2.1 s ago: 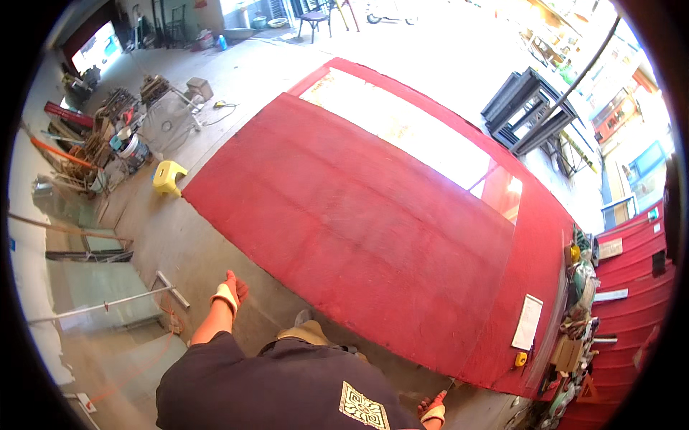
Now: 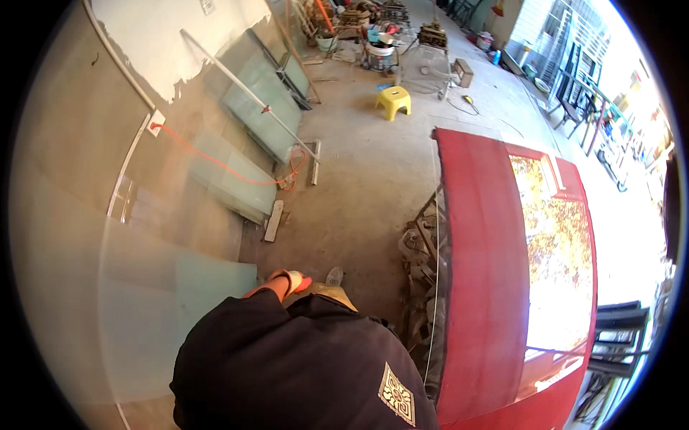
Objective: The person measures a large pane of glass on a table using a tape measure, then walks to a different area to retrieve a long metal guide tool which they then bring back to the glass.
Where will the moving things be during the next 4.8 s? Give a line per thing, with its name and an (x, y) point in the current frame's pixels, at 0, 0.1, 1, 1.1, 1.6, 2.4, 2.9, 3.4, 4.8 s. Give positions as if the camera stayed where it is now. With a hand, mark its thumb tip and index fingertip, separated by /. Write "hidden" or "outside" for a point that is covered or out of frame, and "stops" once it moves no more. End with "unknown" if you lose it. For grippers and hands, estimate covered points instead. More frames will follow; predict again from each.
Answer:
long metal T-shaped glass cutter guide: (265, 110) (265, 110) (265, 110) (265, 110) (265, 110) (277, 81) (296, 56) (267, 41) (386, 91)
left hand: (304, 282)/(300, 286) (306, 277)/(301, 285) (293, 243)/(296, 247) (293, 230)/(295, 235) (260, 136)/(262, 141) (265, 73)/(269, 82) (288, 50)/(291, 57) (275, 51)/(281, 56) (364, 78)/(368, 71)
right hand: (431, 344)/(421, 349) (424, 337)/(418, 345) (417, 247)/(414, 247) (416, 241)/(416, 240) (413, 224)/(417, 235) (397, 202)/(395, 214) (365, 47)/(365, 48) outside (402, 70)/(397, 79)

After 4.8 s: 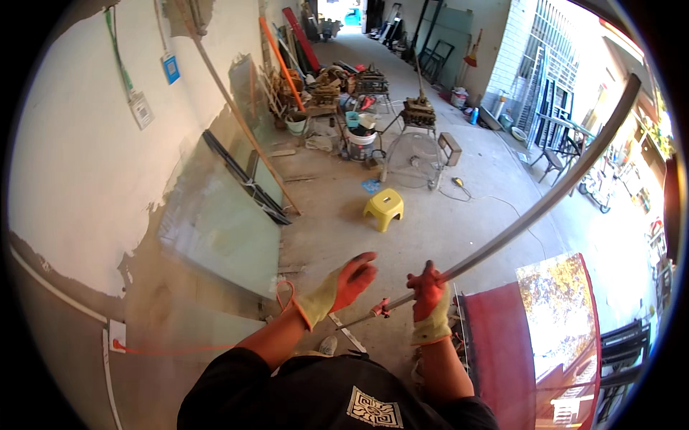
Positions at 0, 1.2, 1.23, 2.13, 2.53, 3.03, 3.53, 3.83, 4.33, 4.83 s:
long metal T-shaped glass cutter guide: (407, 299) (450, 357) (454, 356) (457, 422) outside outside outside outside outside outside
left hand: (372, 278)/(375, 258) (389, 347)/(399, 333) (393, 350)/(405, 336) (424, 394)/(433, 386) (419, 397)/(428, 394) (425, 416)/(434, 410) outside/(455, 429) outside (482, 417)/(483, 414) (478, 414)/(476, 409)
right hand: (429, 264)/(420, 277) (491, 376)/(478, 374) (491, 376)/(477, 376) (498, 429)/outside outside outside outside outside outside outside

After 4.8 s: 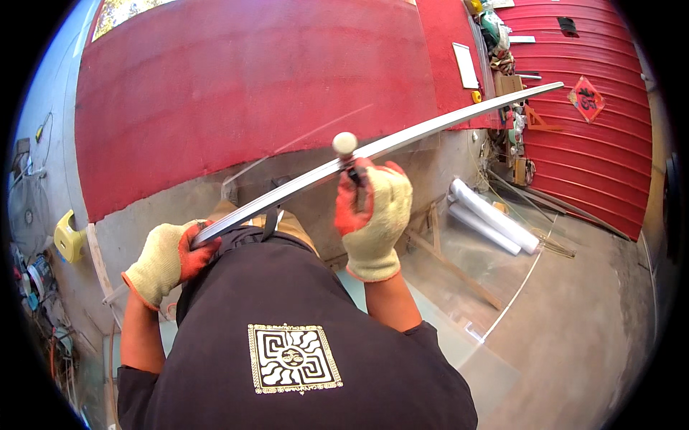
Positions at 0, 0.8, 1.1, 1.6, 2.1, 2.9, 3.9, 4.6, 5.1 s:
long metal T-shaped glass cutter guide: (318, 174) (339, 162) (336, 162) (328, 167) (314, 174) (313, 175) (318, 180) stops
left hand: (214, 239)/(209, 229) (204, 251)/(200, 238) (203, 249)/(199, 240) (203, 246)/(199, 236) (205, 250)/(201, 238) (206, 253)/(197, 225) (206, 248)/(200, 226) (208, 248)/(201, 226) (209, 255)/(202, 225)
right hand: (347, 174)/(360, 159) (377, 154)/(400, 142) (378, 153)/(396, 141) (368, 164)/(385, 150) (347, 173)/(365, 158) (341, 178)/(360, 161) (350, 184)/(369, 166) stops

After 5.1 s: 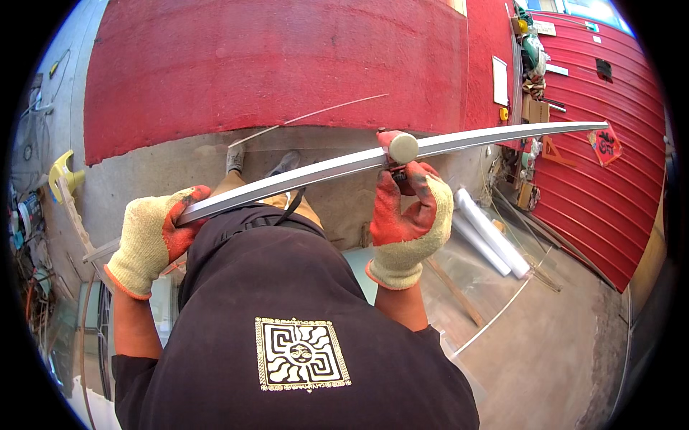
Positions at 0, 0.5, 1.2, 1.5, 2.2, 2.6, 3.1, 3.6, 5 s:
long metal T-shaped glass cutter guide: (347, 164) (350, 163) (348, 166) (347, 166) (342, 167) (330, 159) (353, 164) (429, 202) (508, 162)
left hand: (204, 225)/(202, 190) (205, 221)/(203, 188) (208, 221)/(206, 199) (209, 223)/(208, 205) (213, 226)/(209, 206) (208, 216)/(206, 198) (233, 220)/(228, 196) (346, 228)/(337, 206) (466, 188)/(463, 168)
right hand: (380, 175)/(409, 164) (386, 170)/(401, 173) (407, 164)/(384, 176) (406, 164)/(383, 178) (397, 164)/(380, 180) (377, 159)/(364, 173) (398, 167)/(375, 169) (454, 207)/(439, 203) (523, 163)/(517, 155)

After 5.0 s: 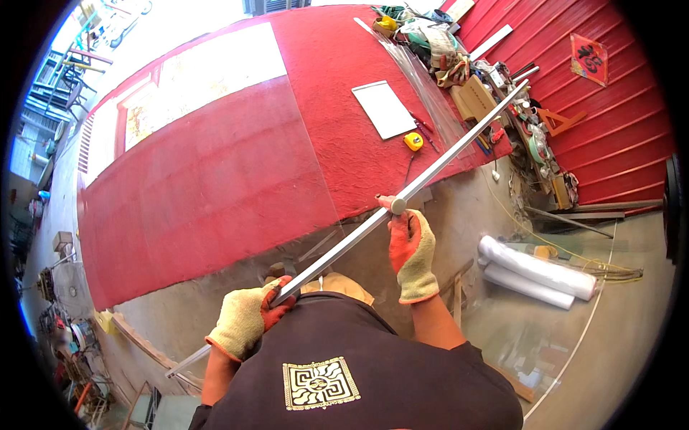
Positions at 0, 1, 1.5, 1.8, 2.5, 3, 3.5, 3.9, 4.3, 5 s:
long metal T-shaped glass cutter guide: (366, 228) (391, 240) (399, 238) (401, 238) (401, 241) (399, 252) (394, 262) stops
left hand: (289, 303)/(283, 279) (319, 308)/(312, 285) (329, 304)/(319, 282) (327, 302)/(318, 283) (326, 306)/(318, 287) (306, 317)/(305, 298) (299, 322)/(300, 303) (296, 322)/(299, 305) (297, 323)/(300, 305) (300, 321)/(304, 301)
right hand: (397, 210)/(389, 203) (426, 221)/(415, 231) (435, 220)/(424, 232) (435, 222)/(426, 233) (437, 222)/(427, 231) (431, 244)/(427, 248) (426, 257)/(422, 259) (432, 251)/(423, 256) (439, 247)/(426, 251) (442, 244)/(425, 242)

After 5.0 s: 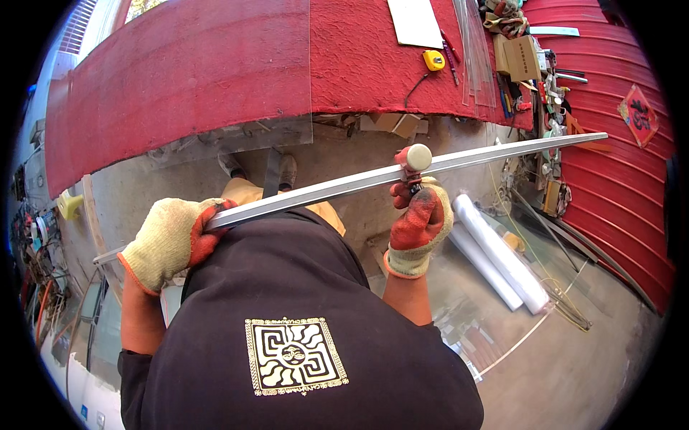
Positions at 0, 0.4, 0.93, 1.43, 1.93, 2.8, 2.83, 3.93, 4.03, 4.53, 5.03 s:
long metal T-shaped glass cutter guide: (361, 181) (361, 181) (361, 181) (357, 176) (342, 173) (119, 238) (116, 239) (45, 226) (45, 228) (30, 267) hidden
left hand: (218, 231)/(229, 204) (218, 232)/(228, 206) (218, 237)/(230, 206) (229, 240)/(232, 216) (225, 259)/(218, 233) (134, 291)/(124, 274) (132, 292)/(123, 275) (77, 278)/(76, 273) (79, 279)/(78, 276) (52, 298)/(52, 296) (30, 273)/(30, 271)
right hand: (430, 190)/(407, 176) (429, 190)/(407, 185) (430, 190)/(405, 188) (400, 173)/(402, 179) (388, 162)/(376, 172) (114, 200)/(112, 183) (107, 202)/(106, 187) (31, 206)/(38, 209) (33, 217)/(41, 219) (54, 210)/(54, 194) (56, 179)/(56, 162)

